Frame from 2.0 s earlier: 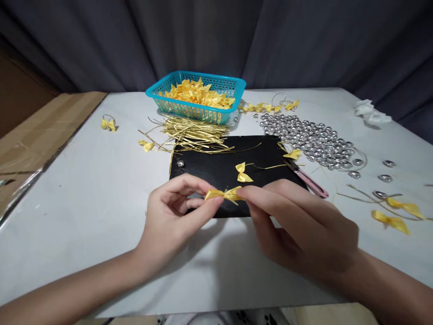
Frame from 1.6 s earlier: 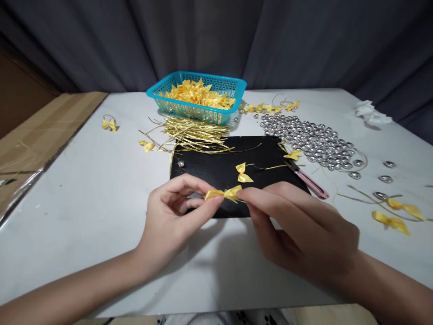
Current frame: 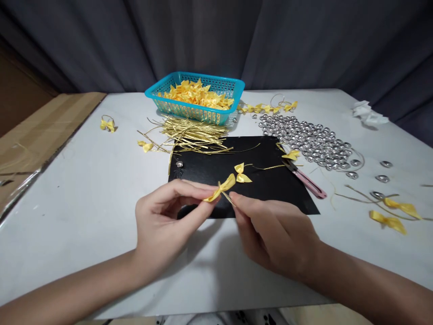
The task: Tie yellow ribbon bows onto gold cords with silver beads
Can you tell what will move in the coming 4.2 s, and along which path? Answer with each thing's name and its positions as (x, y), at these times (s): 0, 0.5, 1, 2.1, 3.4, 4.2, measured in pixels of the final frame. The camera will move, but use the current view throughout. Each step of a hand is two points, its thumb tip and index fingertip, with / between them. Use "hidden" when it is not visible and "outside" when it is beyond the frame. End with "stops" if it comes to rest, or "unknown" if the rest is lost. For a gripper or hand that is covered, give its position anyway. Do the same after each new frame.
yellow ribbon bow: (221, 189) (228, 197) (233, 196) (233, 206) (224, 190) (226, 195)
thin gold cord: (228, 198) (229, 208) (224, 198) hidden hidden hidden
left hand: (213, 198)/(213, 201) (213, 211)/(237, 213) (202, 218)/(225, 222) (206, 220)/(233, 215) (208, 209)/(228, 214) (199, 211)/(229, 221)
right hand: (240, 208)/(229, 201) (238, 212)/(231, 211) (241, 211)/(233, 219) (237, 209)/(225, 213) (237, 207)/(229, 222) (242, 209)/(217, 209)

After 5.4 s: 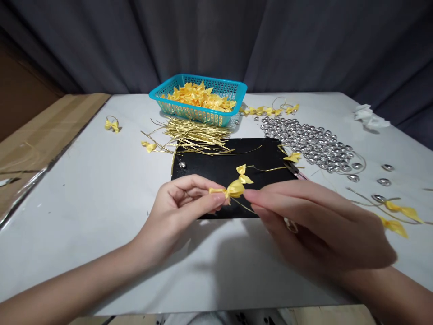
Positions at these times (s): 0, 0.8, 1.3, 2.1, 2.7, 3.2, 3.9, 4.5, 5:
yellow ribbon bow: (229, 190) (229, 199) (229, 199) (234, 191) (224, 183) (227, 196) stops
thin gold cord: (242, 206) (244, 224) (245, 225) (220, 188) (246, 197) (238, 211) (234, 211) stops
left hand: (225, 197)/(224, 196) (232, 203)/(230, 203) (230, 204)/(229, 202) (214, 211)/(243, 212) (218, 188)/(217, 186) (226, 199)/(224, 202) stops
right hand: (257, 205)/(239, 209) (250, 195)/(235, 200) (249, 195)/(232, 201) (242, 200)/(236, 210) (262, 177)/(248, 174) (257, 199)/(241, 203) stops

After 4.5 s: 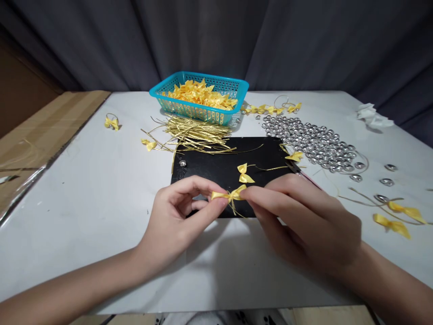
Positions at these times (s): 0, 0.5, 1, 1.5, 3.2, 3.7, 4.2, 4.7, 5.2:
yellow ribbon bow: (229, 195) (230, 195) (229, 194) (229, 191) (236, 192) (238, 197) (237, 199) (230, 205) (229, 210)
left hand: (227, 199)/(226, 202) (228, 200)/(228, 200) (227, 199)/(227, 201) (219, 197)/(227, 198) (205, 221)/(238, 208) unknown
right hand: (257, 199)/(243, 201) (257, 200)/(242, 201) (258, 201)/(243, 203) (248, 208)/(237, 204) (236, 211)/(240, 230) (230, 212)/(239, 234) (228, 214)/(234, 234) (237, 200)/(234, 207) (247, 207)/(246, 221)

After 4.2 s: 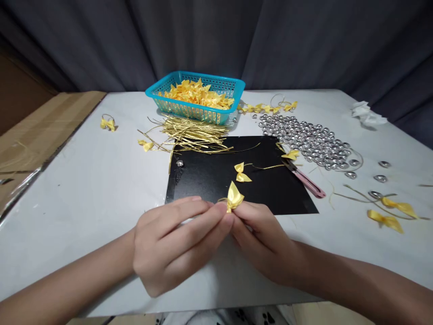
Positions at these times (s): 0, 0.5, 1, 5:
yellow ribbon bow: (233, 199) (225, 205) (225, 209) (225, 188)
thin gold cord: hidden hidden (231, 204) (308, 181)
left hand: (213, 227)/(228, 221) (215, 223)/(222, 216) (211, 220)/(227, 225) (216, 196)/(214, 202)
right hand: (224, 214)/(230, 233) (233, 199)/(230, 206) (241, 206)/(241, 220) unknown

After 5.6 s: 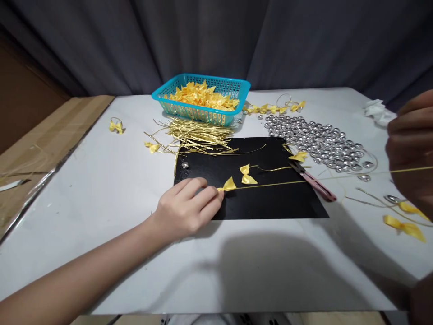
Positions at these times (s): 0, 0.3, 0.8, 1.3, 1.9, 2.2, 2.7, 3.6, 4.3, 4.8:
yellow ribbon bow: (226, 187) (230, 189) (233, 201) (229, 199) (225, 205) (230, 206) (242, 208) (237, 211) stops
thin gold cord: (318, 179) (310, 169) (288, 170) (285, 168) (262, 187) (256, 187) (244, 187) (225, 221) hidden hidden
silver bead: hidden hidden hidden hidden hidden hidden hidden hidden (243, 193) (235, 199)
left hand: (218, 193)/(217, 197) (220, 197)/(222, 200) (228, 201)/(226, 206) (226, 198)/(223, 201) (215, 199)/(227, 194) (248, 190)/(253, 205) (246, 184)/(239, 194) (231, 191)/(225, 214) (236, 202)/(217, 228) (239, 200)/(217, 225)

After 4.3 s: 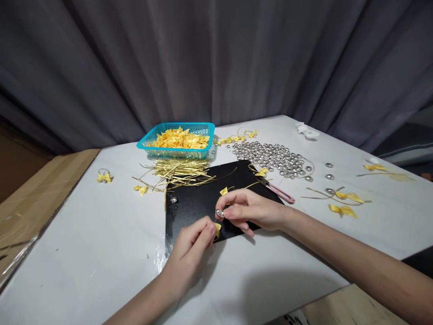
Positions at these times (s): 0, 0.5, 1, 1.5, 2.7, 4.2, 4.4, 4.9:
yellow ribbon bow: (216, 229) (218, 230) (218, 228) (210, 229) (219, 232) (209, 211) (208, 208) (201, 209)
thin gold cord: hidden hidden hidden hidden (231, 187) (236, 177) (236, 177) (229, 201)
silver bead: (219, 214) (216, 220) (209, 213) (202, 206) (219, 240) (207, 216) (209, 214) (201, 220)
left hand: (216, 222)/(206, 248) (217, 220)/(206, 247) (213, 216)/(215, 235) (203, 211)/(213, 219) (217, 234)/(218, 213) (207, 207)/(217, 206) (206, 207)/(213, 206) (201, 205)/(203, 211)
right hand: (222, 214)/(220, 215) (216, 223)/(216, 223) (213, 211)/(204, 214) (207, 205)/(196, 211) (239, 119)/(239, 130) (258, 136)/(259, 140) (265, 131)/(265, 134) (229, 177)/(231, 180)

